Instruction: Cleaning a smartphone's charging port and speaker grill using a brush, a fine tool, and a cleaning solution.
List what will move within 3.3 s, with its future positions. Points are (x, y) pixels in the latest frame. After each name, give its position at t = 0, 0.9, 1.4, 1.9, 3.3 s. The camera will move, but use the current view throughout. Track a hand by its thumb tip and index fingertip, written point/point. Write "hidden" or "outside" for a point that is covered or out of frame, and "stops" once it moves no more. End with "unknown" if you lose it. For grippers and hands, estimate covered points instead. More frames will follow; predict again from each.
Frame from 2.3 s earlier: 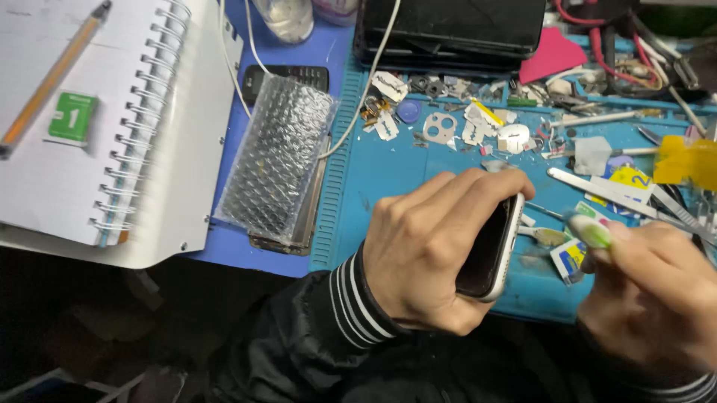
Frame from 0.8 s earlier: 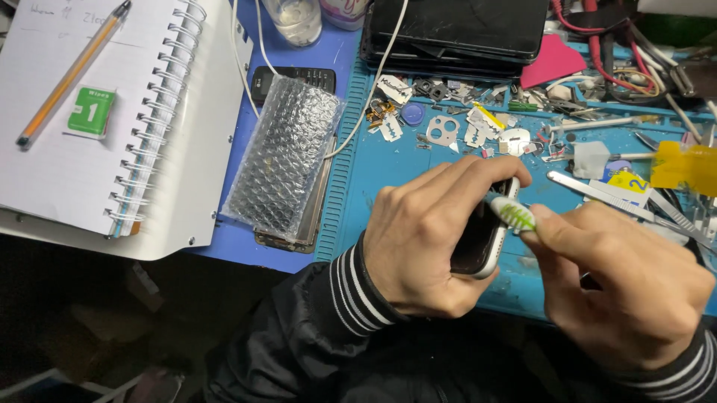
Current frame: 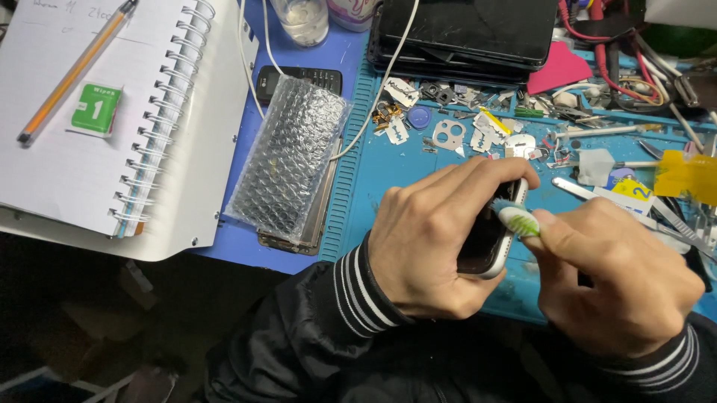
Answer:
white smartphone: (494, 229) (496, 232) (486, 230) (497, 238) (496, 275)
green and white cut-off toothbrush: (518, 221) (517, 212) (508, 238) (538, 233) (430, 112)
left hand: (501, 262)/(529, 180) (504, 256)/(530, 182) (494, 259)/(523, 179) (505, 267)/(532, 186) (505, 268)/(524, 225)
right hand: (533, 222)/(539, 222) (546, 243)/(543, 232) (538, 270)/(517, 250) (583, 277)/(549, 241) (463, 123)/(462, 102)

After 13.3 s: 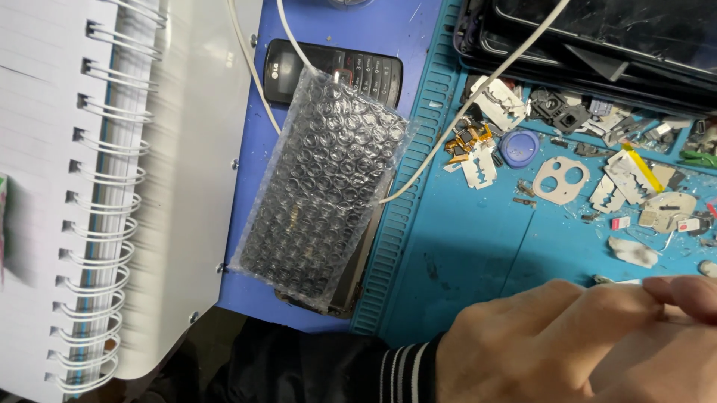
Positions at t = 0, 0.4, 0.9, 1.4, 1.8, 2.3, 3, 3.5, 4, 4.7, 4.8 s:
green and white cut-off toothbrush: hidden hidden hidden (631, 336) (612, 366) stops
left hand: (638, 335)/(662, 313) (623, 329)/(644, 308) (675, 337)/(715, 317) outside/(685, 310) outside outside outside unknown

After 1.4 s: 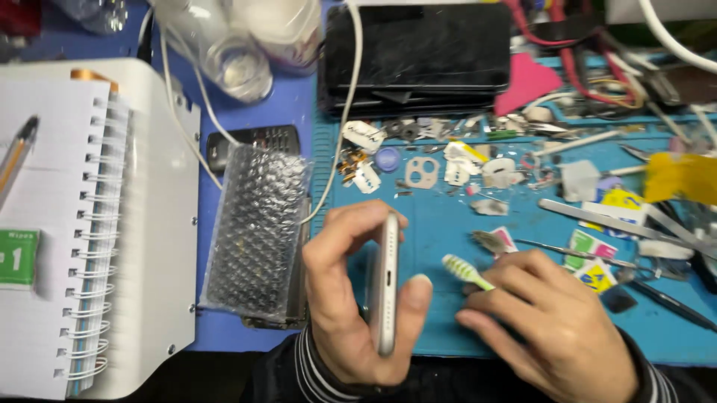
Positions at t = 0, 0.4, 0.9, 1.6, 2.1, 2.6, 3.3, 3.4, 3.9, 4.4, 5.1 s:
white smartphone: (385, 284) (402, 298) (408, 301) (408, 319) (429, 315) (460, 325) (408, 339) (397, 340) (386, 343) (396, 342) (408, 343)
green and white cut-off toothbrush: (467, 273) (464, 298) stops
thin white syringe with brown tip: (580, 142) (580, 142) (563, 137) (544, 131) (712, 261) (713, 256) outside outside (656, 76) (563, 119) (563, 119)
white-handled fine blade tool: (627, 171) (627, 171) (627, 171) (627, 171) (627, 171) (627, 171) (627, 171) (627, 171) (627, 171) (624, 219) (619, 285)
left hand: (423, 281)/(375, 209) (447, 307)/(398, 211) (442, 305)/(418, 226) (446, 318)/(425, 240) (467, 321)/(458, 236) (494, 325)/(491, 248) (446, 332)/(419, 252) (435, 331)/(405, 253) (426, 333)/(390, 257) (436, 333)/(404, 256) (444, 333)/(415, 259)
right hand: (466, 322)/(467, 306) (594, 265)/(612, 227) (551, 131)/(540, 97) (593, 141)/(587, 113) (683, 268)/(634, 224) (629, 270)/(658, 233) (674, 221)/(705, 206) (716, 207)/outside (712, 94)/outside (637, 162)/(630, 136) (642, 311)/(587, 279)

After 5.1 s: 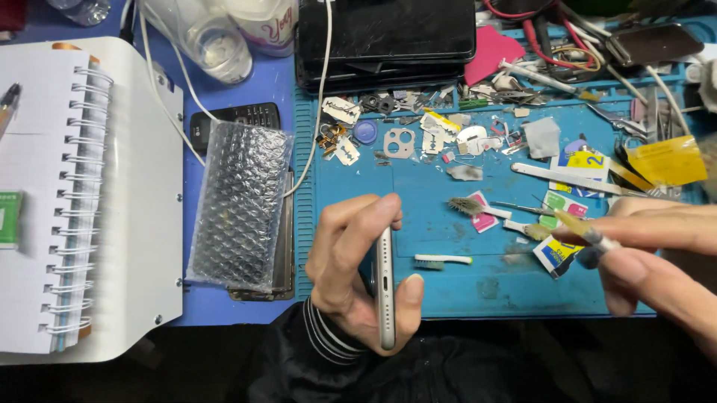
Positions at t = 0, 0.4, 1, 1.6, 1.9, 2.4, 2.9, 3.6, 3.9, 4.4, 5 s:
white smartphone: (383, 285) (396, 282) (419, 247) (423, 244) (426, 251) (423, 249) (420, 247) (417, 247) stops
white-handled fine blade tool: (594, 237) (619, 219) (588, 247) (525, 264) (524, 264) (521, 261) (521, 257) stops
left hand: (420, 278)/(387, 201) (430, 277)/(402, 199) (454, 258)/(431, 173) (454, 225)/(437, 177) (457, 231)/(438, 183) (468, 230)/(442, 186) (467, 229)/(447, 188) (470, 247)/(446, 189) (464, 244)/(445, 188) (469, 233)/(444, 187) (465, 217)/(447, 188)
right hand: (614, 256)/(562, 231) (631, 224)/(625, 139) (630, 252)/(609, 229) (540, 257)/(528, 238) (541, 268)/(557, 244) (523, 268)/(558, 255) (524, 263)/(551, 244) (537, 260)/(556, 237) (534, 262)/(549, 241) (528, 261)/(550, 244) (527, 260)/(549, 244)

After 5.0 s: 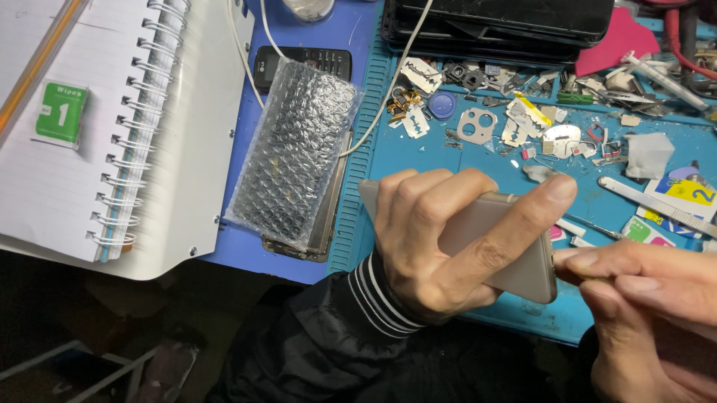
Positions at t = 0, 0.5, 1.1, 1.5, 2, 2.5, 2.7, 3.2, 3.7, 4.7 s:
white smartphone: (487, 244) (488, 242) (489, 243) (489, 242) (487, 241) (487, 242) (486, 241) (488, 237) (508, 261) (494, 247)
white-handled fine blade tool: (605, 280) (616, 273) (607, 275) (619, 272) (602, 273) (600, 271) (603, 270) (618, 284) (568, 255) (692, 329)
left hand: (559, 225)/(559, 188) (559, 203)/(573, 199) (563, 207)/(578, 199) (548, 215)/(569, 193) (543, 215)/(563, 190) (543, 215)/(564, 189) (544, 216)/(562, 187) (549, 210)/(566, 184) (563, 268)/(608, 190) (539, 226)/(569, 189)
right hand: (606, 287)/(648, 278) (635, 280)/(653, 256) (605, 290)/(634, 264) (651, 281)/(669, 254) (612, 281)/(645, 261) (598, 275)/(646, 269) (605, 276)/(647, 269) (595, 281)/(645, 271) (561, 270)/(573, 250) (590, 281)/(634, 268)

